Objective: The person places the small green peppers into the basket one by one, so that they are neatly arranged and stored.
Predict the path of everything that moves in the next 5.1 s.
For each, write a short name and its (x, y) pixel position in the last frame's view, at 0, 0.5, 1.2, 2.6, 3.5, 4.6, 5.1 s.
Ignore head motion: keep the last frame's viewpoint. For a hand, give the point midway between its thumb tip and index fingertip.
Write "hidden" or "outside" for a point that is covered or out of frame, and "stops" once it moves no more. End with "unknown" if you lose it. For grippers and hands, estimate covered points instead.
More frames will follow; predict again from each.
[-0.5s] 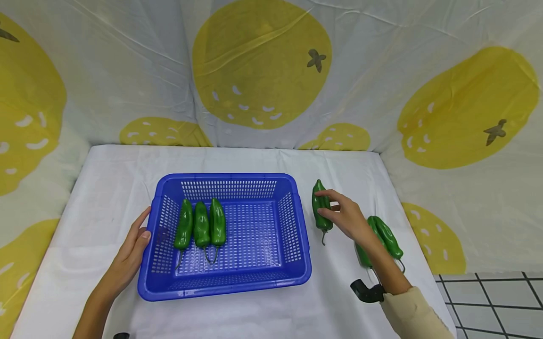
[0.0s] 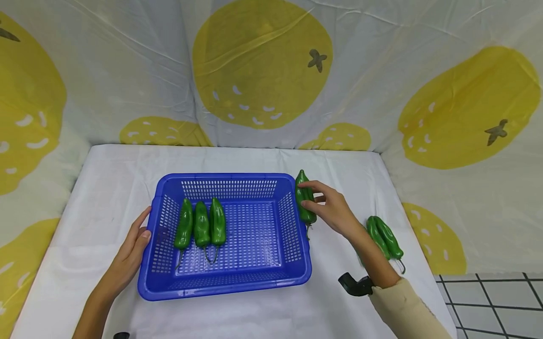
small green pepper: (305, 198) (279, 196) (259, 197) (238, 217) (232, 222) stops
right hand: (306, 195) (279, 194) (259, 196) (234, 216) (237, 211) (316, 196) (357, 213)

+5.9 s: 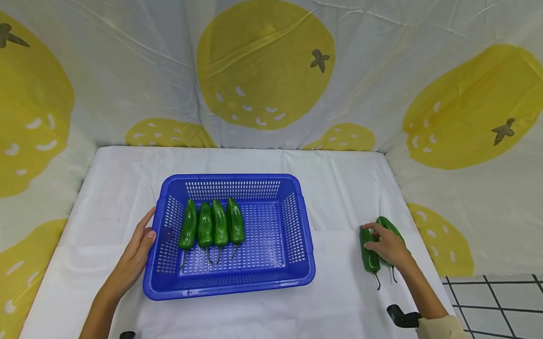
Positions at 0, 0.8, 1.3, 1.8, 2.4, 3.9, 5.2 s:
small green pepper: (369, 250) (369, 253) (366, 245) (354, 234) (333, 219) (267, 209) (249, 222)
right hand: (371, 239) (372, 243) (367, 235) (354, 223) (334, 208) (265, 199) (250, 210)

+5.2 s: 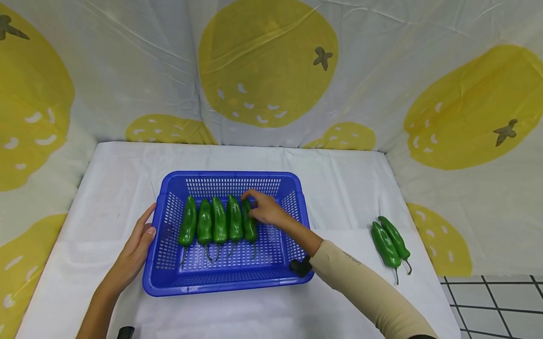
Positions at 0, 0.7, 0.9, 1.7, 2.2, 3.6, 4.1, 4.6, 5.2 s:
small green pepper: (385, 245) (385, 245) (385, 245) (385, 245) (385, 245) (379, 246) (374, 237) (365, 226) (346, 212)
right hand: (250, 208) (262, 199) (271, 195) (338, 204) (375, 225) (384, 236) (376, 227) (368, 215) (347, 202)

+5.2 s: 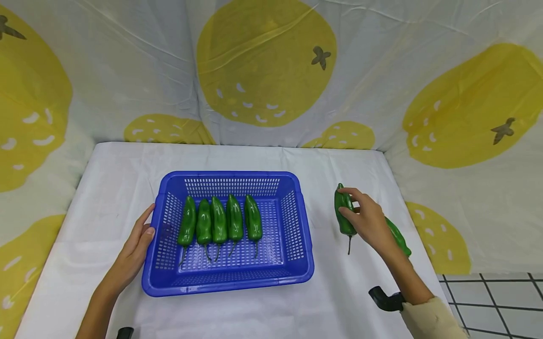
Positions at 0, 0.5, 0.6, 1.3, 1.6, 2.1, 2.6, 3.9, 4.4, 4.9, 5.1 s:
small green pepper: (345, 211) (317, 203) (312, 201) (279, 206) (273, 207) (269, 213) (268, 219) stops
right hand: (346, 201) (317, 193) (311, 191) (278, 195) (271, 196) (266, 202) (266, 207) (326, 196) (379, 215) (394, 227) (395, 229)

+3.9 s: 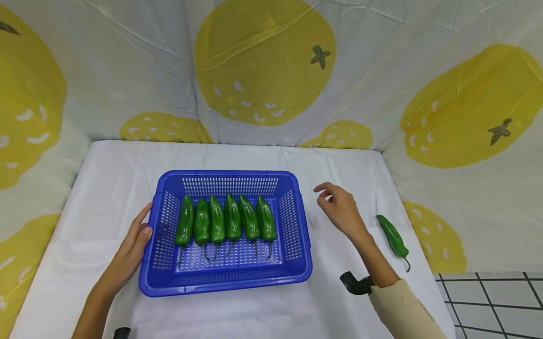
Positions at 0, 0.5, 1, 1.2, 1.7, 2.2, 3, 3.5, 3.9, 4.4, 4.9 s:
small green pepper: (394, 236) (394, 236) (392, 235) (392, 235) (391, 238) (387, 232) (366, 216) (352, 208) (331, 203) (299, 199) (276, 203)
right hand: (324, 196) (377, 214) (391, 226) (392, 229) (397, 228) (394, 222) (373, 202) (358, 195) (336, 190) (303, 186) (278, 190)

